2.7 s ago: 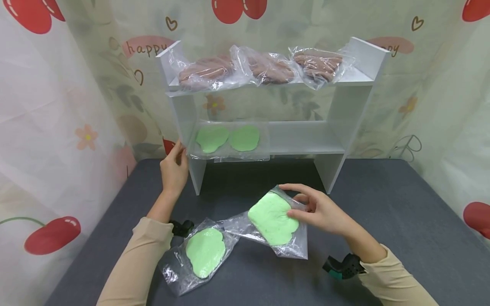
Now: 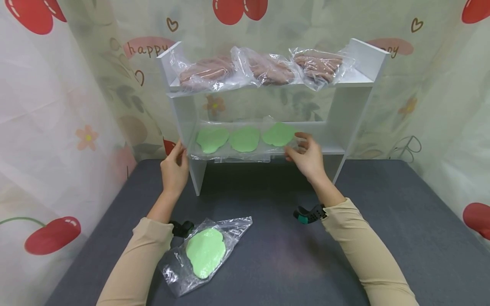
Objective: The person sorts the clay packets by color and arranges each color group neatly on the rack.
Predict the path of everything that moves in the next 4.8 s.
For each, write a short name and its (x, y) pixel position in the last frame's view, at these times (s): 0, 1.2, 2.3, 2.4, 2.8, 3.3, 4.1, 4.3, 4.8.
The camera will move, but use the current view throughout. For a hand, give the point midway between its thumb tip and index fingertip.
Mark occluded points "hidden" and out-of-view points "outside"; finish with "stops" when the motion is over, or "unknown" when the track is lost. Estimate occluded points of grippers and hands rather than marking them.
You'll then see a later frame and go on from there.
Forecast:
green clay packet in clear plastic: (205, 252) (205, 252) (205, 252) (205, 252) (205, 252) (205, 253) (209, 248) (212, 247) (219, 243)
right hand: (288, 141) (276, 170) (225, 224) (223, 225) (217, 228) (217, 231) (220, 229) (223, 227) (230, 229)

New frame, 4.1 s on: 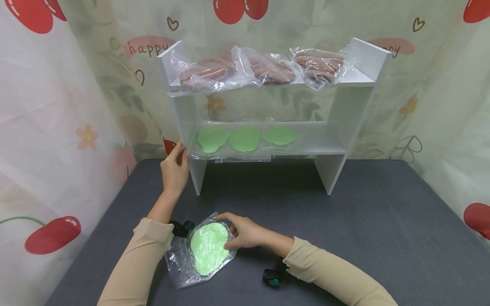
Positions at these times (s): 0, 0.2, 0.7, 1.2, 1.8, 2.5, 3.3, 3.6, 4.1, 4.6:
green clay packet in clear plastic: (209, 248) (212, 247) (220, 243) (232, 240) (248, 227) (277, 177) (312, 134) (316, 130) stops
right hand: (221, 229) (224, 227) (231, 229) (242, 227) (261, 214) (294, 171) (321, 141) (324, 138) (329, 138) (324, 137)

